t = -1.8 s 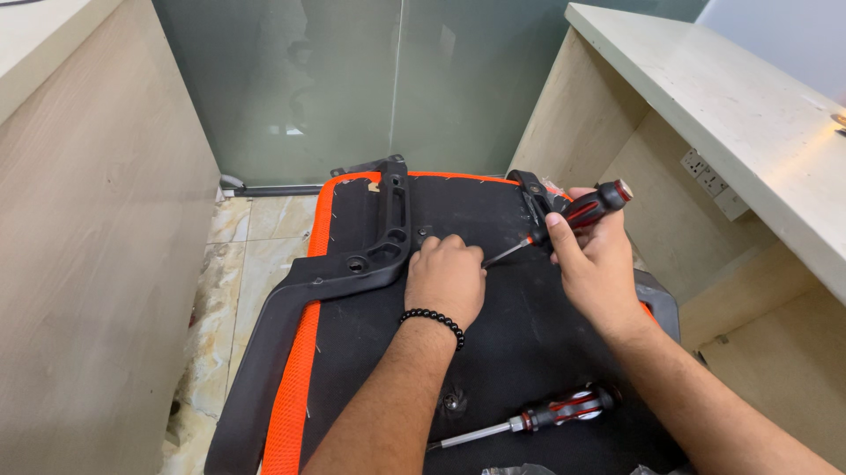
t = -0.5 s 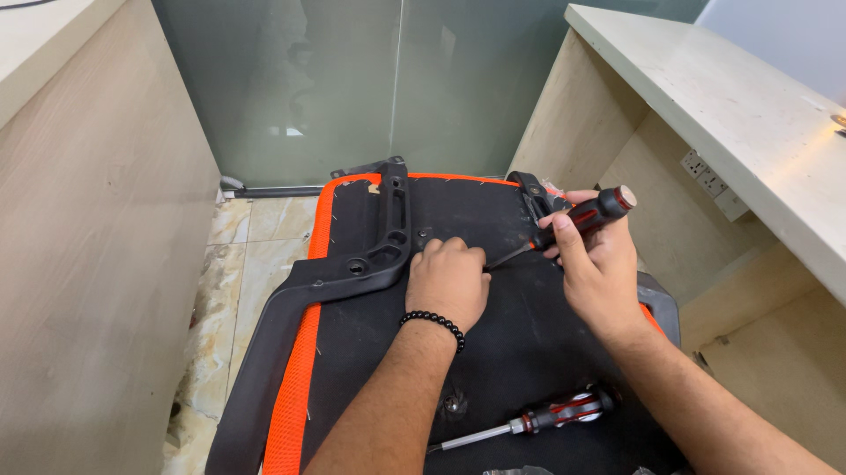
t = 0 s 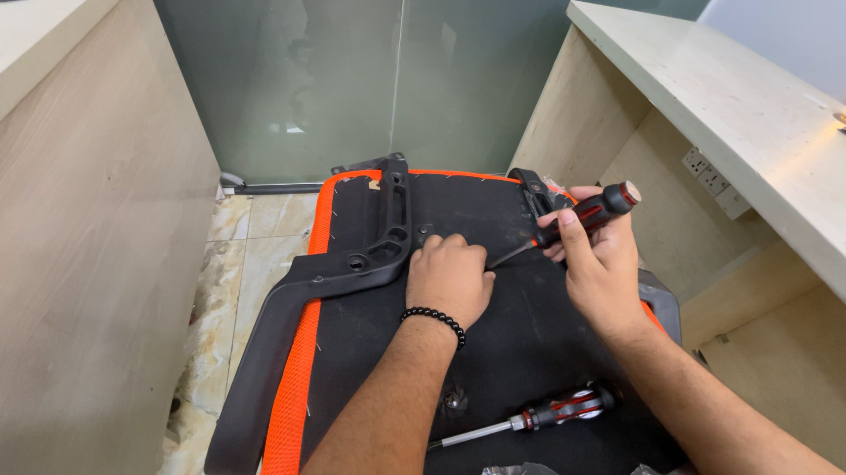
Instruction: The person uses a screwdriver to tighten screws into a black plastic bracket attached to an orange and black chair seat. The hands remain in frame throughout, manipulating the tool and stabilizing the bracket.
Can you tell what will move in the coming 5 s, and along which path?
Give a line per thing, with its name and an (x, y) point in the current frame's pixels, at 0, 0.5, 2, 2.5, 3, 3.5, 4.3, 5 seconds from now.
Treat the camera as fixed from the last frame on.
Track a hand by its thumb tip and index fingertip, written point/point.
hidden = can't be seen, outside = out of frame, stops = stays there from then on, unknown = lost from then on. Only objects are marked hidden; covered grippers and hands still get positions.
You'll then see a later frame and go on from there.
right hand: (568, 213)/(576, 195) (572, 211)/(580, 193) (556, 217)/(578, 197) (556, 219)/(572, 197) (563, 218)/(573, 189) (563, 222)/(570, 189) (560, 221)/(569, 190) (553, 222)/(574, 199)

